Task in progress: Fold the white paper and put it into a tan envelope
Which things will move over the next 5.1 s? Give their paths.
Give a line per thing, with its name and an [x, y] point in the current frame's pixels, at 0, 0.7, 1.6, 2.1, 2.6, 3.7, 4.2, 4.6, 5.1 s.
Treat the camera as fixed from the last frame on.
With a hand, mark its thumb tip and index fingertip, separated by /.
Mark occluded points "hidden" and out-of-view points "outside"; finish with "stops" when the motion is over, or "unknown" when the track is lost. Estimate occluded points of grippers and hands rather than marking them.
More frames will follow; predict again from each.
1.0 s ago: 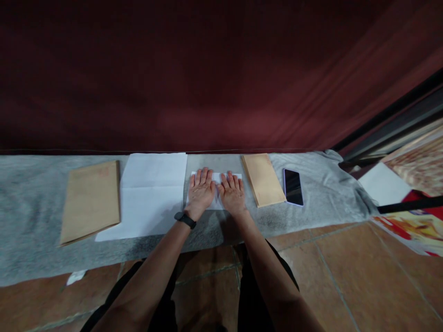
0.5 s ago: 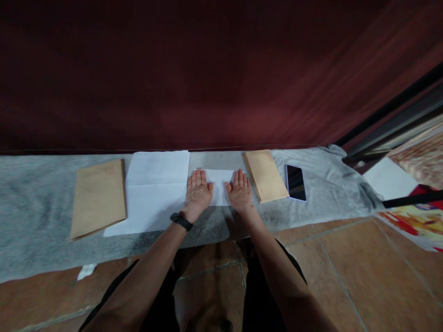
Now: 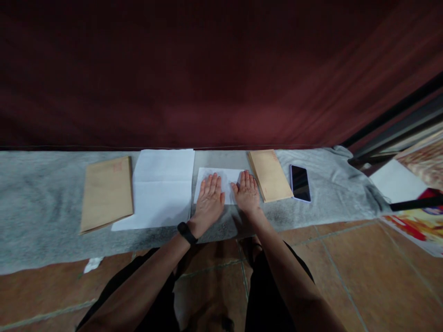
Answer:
left hand: [221, 193]/[219, 177] [221, 199]/[223, 185] [219, 196]/[217, 182] [219, 196]/[216, 182] [218, 196]/[215, 182] [225, 199]/[226, 185] [221, 194]/[219, 181] [218, 191]/[214, 178] [226, 187]/[225, 176]
right hand: [233, 184]/[243, 173] [222, 193]/[225, 180] [233, 191]/[236, 179] [237, 192]/[240, 179] [242, 192]/[243, 181] [230, 199]/[230, 186] [237, 195]/[237, 182] [244, 191]/[244, 181] [227, 185]/[227, 176]

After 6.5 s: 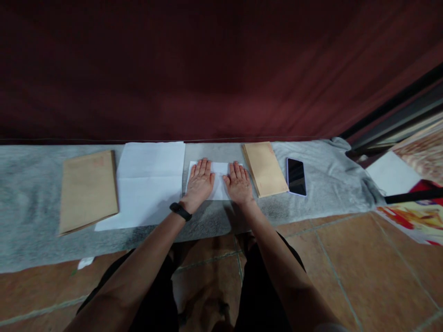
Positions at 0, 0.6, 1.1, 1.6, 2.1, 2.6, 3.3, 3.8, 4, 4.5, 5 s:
left hand: [213, 175]/[210, 162] [214, 182]/[210, 169] [220, 196]/[223, 181] [215, 196]/[214, 181] [209, 195]/[208, 180] [207, 195]/[206, 180] [208, 203]/[214, 189] [205, 198]/[214, 190] [205, 196]/[209, 194] [194, 183]/[201, 179] [195, 178]/[198, 176]
right hand: [224, 177]/[230, 165] [229, 181]/[236, 169] [219, 190]/[222, 176] [225, 192]/[227, 177] [230, 193]/[233, 178] [224, 200]/[223, 185] [220, 201]/[220, 186] [218, 202]/[220, 186] [219, 201]/[219, 186] [236, 184]/[229, 178] [241, 176]/[233, 172]

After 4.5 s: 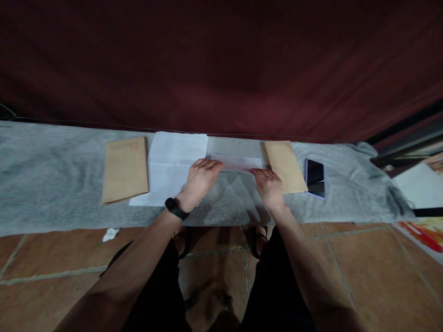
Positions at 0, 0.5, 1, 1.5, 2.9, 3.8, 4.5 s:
folded white paper: [235, 165] [237, 165] [245, 176] [235, 175] [235, 179] stops
left hand: [218, 171]/[224, 169] [221, 166]/[223, 164] [229, 184]/[237, 183] [226, 186]/[229, 188] [219, 206]/[231, 191] [226, 207]/[233, 192] [225, 205]/[233, 193]
right hand: [257, 177]/[249, 171] [263, 169]/[256, 164] [263, 169]/[257, 158] [253, 187]/[243, 174] [254, 202]/[242, 188] [233, 185]/[230, 175] [229, 179]/[226, 172]

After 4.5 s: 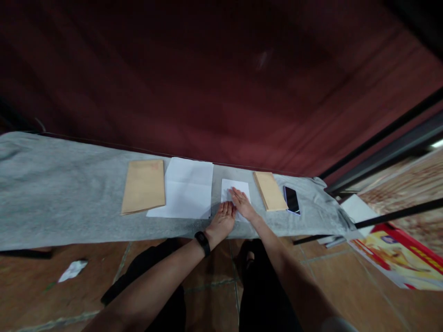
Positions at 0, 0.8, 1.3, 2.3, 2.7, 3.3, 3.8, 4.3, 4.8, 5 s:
left hand: [230, 218]/[235, 209] [229, 218]/[237, 211] [226, 216]/[232, 207] [236, 211]/[239, 201] [227, 201]/[227, 190] [234, 200]/[236, 191] [229, 203]/[228, 192] [228, 217]/[235, 209] [231, 219]/[236, 211] [231, 219]/[237, 211]
right hand: [232, 197]/[228, 192] [231, 189]/[229, 182] [242, 207]/[242, 197] [240, 222]/[237, 208] [240, 222]/[238, 207] [240, 221]/[238, 206] [244, 221]/[239, 209] [246, 221]/[241, 209] [241, 215]/[239, 204] [244, 215]/[242, 203]

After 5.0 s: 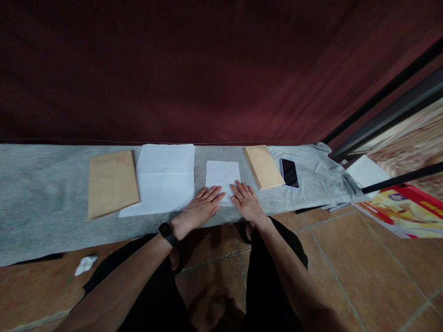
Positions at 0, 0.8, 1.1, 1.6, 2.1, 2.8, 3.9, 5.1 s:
left hand: [218, 207]/[224, 196] [211, 199]/[217, 195] [212, 193]/[213, 196] [211, 186]/[209, 190] [210, 183]/[205, 191] [209, 177]/[208, 179] [229, 182]/[225, 171] [230, 196]/[230, 181]
right hand: [233, 199]/[231, 186] [249, 199]/[238, 192] [244, 196]/[240, 199] [243, 191]/[240, 193] [242, 187]/[241, 192] [241, 183]/[243, 181] [229, 188]/[228, 176] [228, 185]/[226, 175]

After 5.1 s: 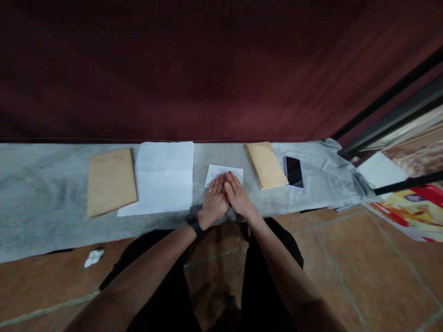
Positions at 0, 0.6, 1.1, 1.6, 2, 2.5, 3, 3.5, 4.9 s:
left hand: [229, 196]/[230, 181] [218, 187]/[215, 173] [218, 188]/[219, 172] [227, 189]/[229, 176] [223, 184]/[224, 172] [219, 179]/[216, 167] [215, 179]/[210, 167] [231, 192]/[229, 177] [212, 171]/[212, 171]
right hand: [226, 185]/[225, 174] [233, 189]/[237, 176] [238, 188]/[239, 176] [228, 187]/[230, 176] [229, 186]/[232, 175] [234, 185]/[239, 174] [240, 184]/[243, 176] [242, 182]/[242, 177] [241, 177]/[239, 179]

